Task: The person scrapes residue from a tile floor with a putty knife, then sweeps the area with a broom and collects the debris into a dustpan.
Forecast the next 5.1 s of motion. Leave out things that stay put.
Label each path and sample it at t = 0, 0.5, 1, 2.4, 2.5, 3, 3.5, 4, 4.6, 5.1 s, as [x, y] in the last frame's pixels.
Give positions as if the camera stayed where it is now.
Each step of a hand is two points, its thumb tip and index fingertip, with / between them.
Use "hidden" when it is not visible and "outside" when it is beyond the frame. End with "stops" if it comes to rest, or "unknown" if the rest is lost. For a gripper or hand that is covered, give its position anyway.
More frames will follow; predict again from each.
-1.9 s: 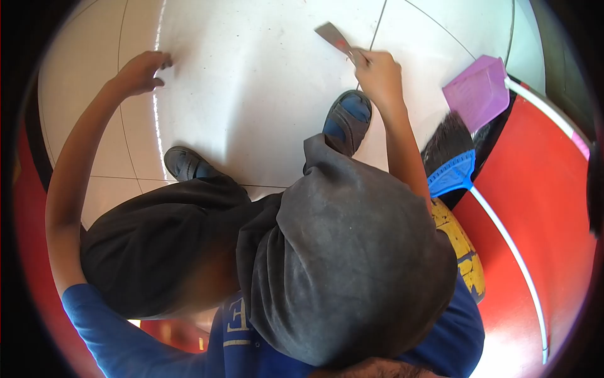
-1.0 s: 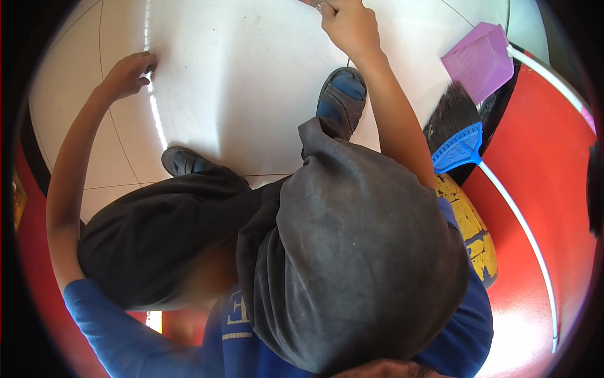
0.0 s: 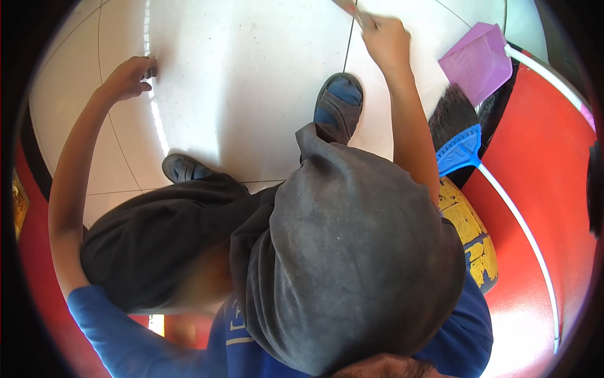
metal putty knife with red mark: [354, 10] [371, 43] outside [263, 97] [236, 103] [262, 93] [221, 46] [213, 39] [194, 61] [219, 77]
left hand: [146, 87]/[151, 73] [148, 79]/[151, 65] [146, 90]/[153, 74] [130, 124]/[135, 104] [126, 129]/[133, 109] [133, 123]/[134, 102] [127, 125]/[129, 107] [187, 181]/[191, 179] [191, 181]/[193, 178] [194, 198]/[207, 206]
right hand: [369, 28]/[369, 32] [376, 40]/[375, 40] [330, 9]/[334, 11] [276, 98]/[279, 93] [253, 103]/[259, 99] [272, 91]/[274, 89] [235, 47]/[240, 43] [211, 38]/[216, 32] [219, 37]/[215, 31] [221, 74]/[215, 69]

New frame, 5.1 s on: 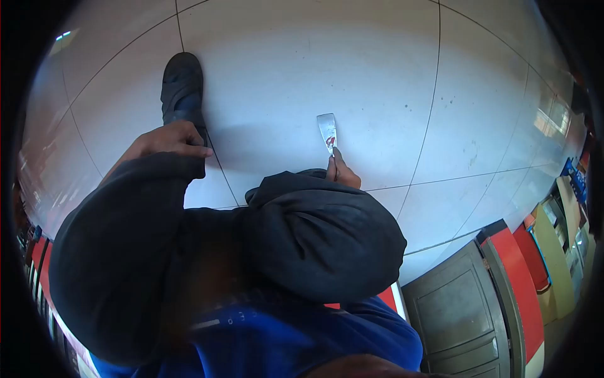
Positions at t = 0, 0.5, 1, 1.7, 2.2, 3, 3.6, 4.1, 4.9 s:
metal putty knife with red mark: [331, 144] [339, 101] [310, 100] [284, 92] [317, 124] [362, 85] [358, 105] [364, 59] [387, 73]
left hand: [214, 158]/[198, 162] [220, 149]/[196, 155] [212, 148]/[190, 148] [191, 115]/[190, 108] [196, 111]/[197, 102] [198, 112]/[202, 101] [197, 110]/[205, 98] [201, 111]/[208, 101] [196, 114]/[204, 103]
right hand: [335, 148]/[337, 137] [338, 117]/[340, 109] [313, 115]/[316, 106] [291, 113]/[292, 100] [311, 129]/[315, 118] [358, 97]/[359, 92] [356, 109]/[358, 102] [363, 84]/[363, 78] [385, 88]/[384, 83]

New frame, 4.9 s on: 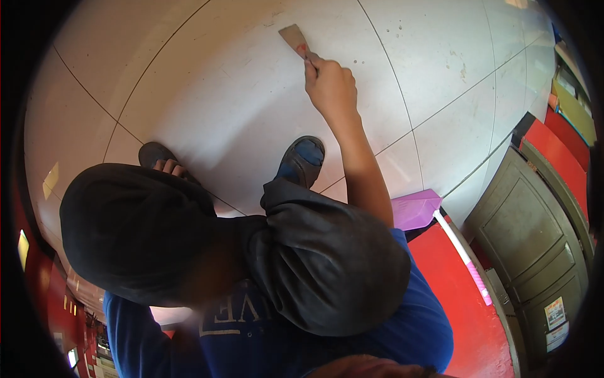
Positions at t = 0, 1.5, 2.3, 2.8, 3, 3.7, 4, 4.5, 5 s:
metal putty knife with red mark: [303, 50] [366, 70] [336, 70] [292, 38] [309, 90] [301, 51] [412, 155] [405, 145] [400, 153]
left hand: [182, 184]/[182, 173] [190, 173]/[188, 163] [190, 177]/[188, 166] [186, 178]/[184, 166] [185, 182]/[183, 169] [167, 181]/[170, 168] [353, 173]/[370, 154] outside [329, 26]/[336, 1]
right hand: [310, 66]/[309, 60] [371, 73]/[372, 64] [342, 82]/[343, 73] [299, 54]/[301, 48] [315, 105]/[315, 97] [314, 74]/[313, 61] [407, 175]/[412, 164] [401, 165]/[405, 153] [396, 172]/[400, 163]

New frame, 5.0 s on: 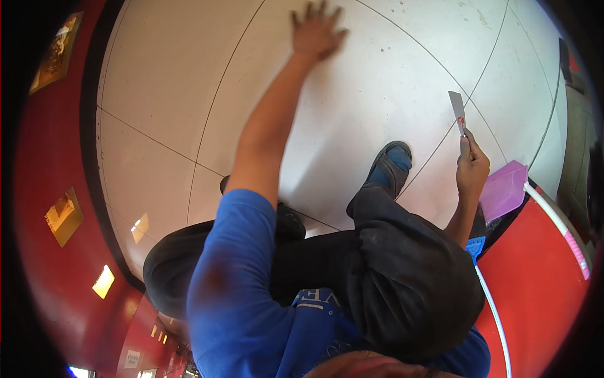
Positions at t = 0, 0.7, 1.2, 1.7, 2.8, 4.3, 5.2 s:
metal putty knife with red mark: [461, 121] [419, 113] [435, 121] [412, 88] [384, 81] [426, 44] [428, 37]
left hand: [346, 31]/[338, 8] [213, 80]/[191, 68] [334, 110]/[340, 85] [187, 57]/[200, 45] [237, 127]/[249, 114] [219, 175]/[221, 147] [298, 184]/[289, 171]
right hand: [463, 141]/[465, 132] [428, 129]/[428, 119] [441, 137]/[440, 125] [415, 93]/[412, 92] [394, 97]/[392, 92] [432, 49]/[429, 51] [433, 40]/[428, 41]

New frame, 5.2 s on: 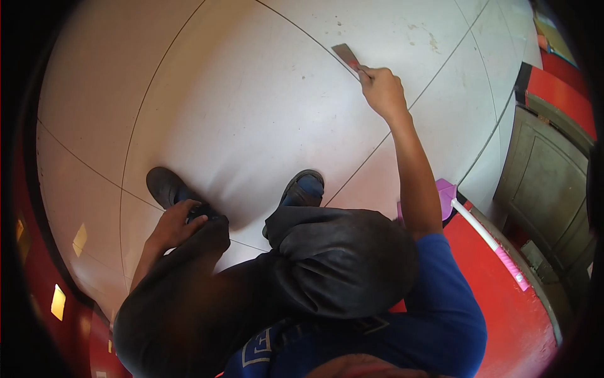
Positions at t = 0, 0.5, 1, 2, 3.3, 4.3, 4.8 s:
metal putty knife with red mark: [354, 64] [350, 26] [353, 59] [327, 111] [257, 141] [264, 50] [369, 68]
left hand: [205, 222]/[198, 206] [197, 209]/[191, 196] [190, 203]/[187, 194] [192, 205]/[191, 193] [192, 204]/[192, 191] [230, 27]/[230, 30] outside
right hand: [358, 69]/[354, 68] [363, 40]/[361, 39] [358, 64]/[355, 62] [332, 115]/[332, 107] [271, 152]/[268, 142] [280, 93]/[287, 81] [378, 86]/[374, 77]

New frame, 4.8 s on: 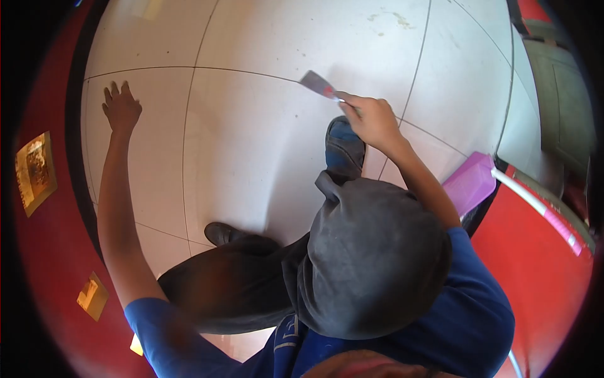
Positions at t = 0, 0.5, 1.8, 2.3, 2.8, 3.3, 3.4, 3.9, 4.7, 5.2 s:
metal putty knife with red mark: [330, 93] [388, 53] [314, 66] [328, 51] [329, 62] [321, 66] [312, 43] [388, 57] [391, 23] [397, 53]
left hand: [138, 99]/[127, 89] [353, 82]/[352, 58] [210, 34]/[210, 9] [179, 65]/[168, 50] [116, 130]/[116, 119] [203, 114]/[205, 104] [203, 115]/[205, 106] [191, 105]/[191, 98] [203, 90]/[204, 81] [211, 82]/[208, 76]
right hand: [344, 106]/[340, 98] [398, 63]/[393, 56] [327, 76]/[323, 68] [334, 58]/[329, 52] [335, 72]/[335, 71] [322, 70]/[321, 70] [328, 59]/[325, 57] [390, 60]/[389, 64] [400, 32]/[401, 36] [401, 59]/[398, 59]

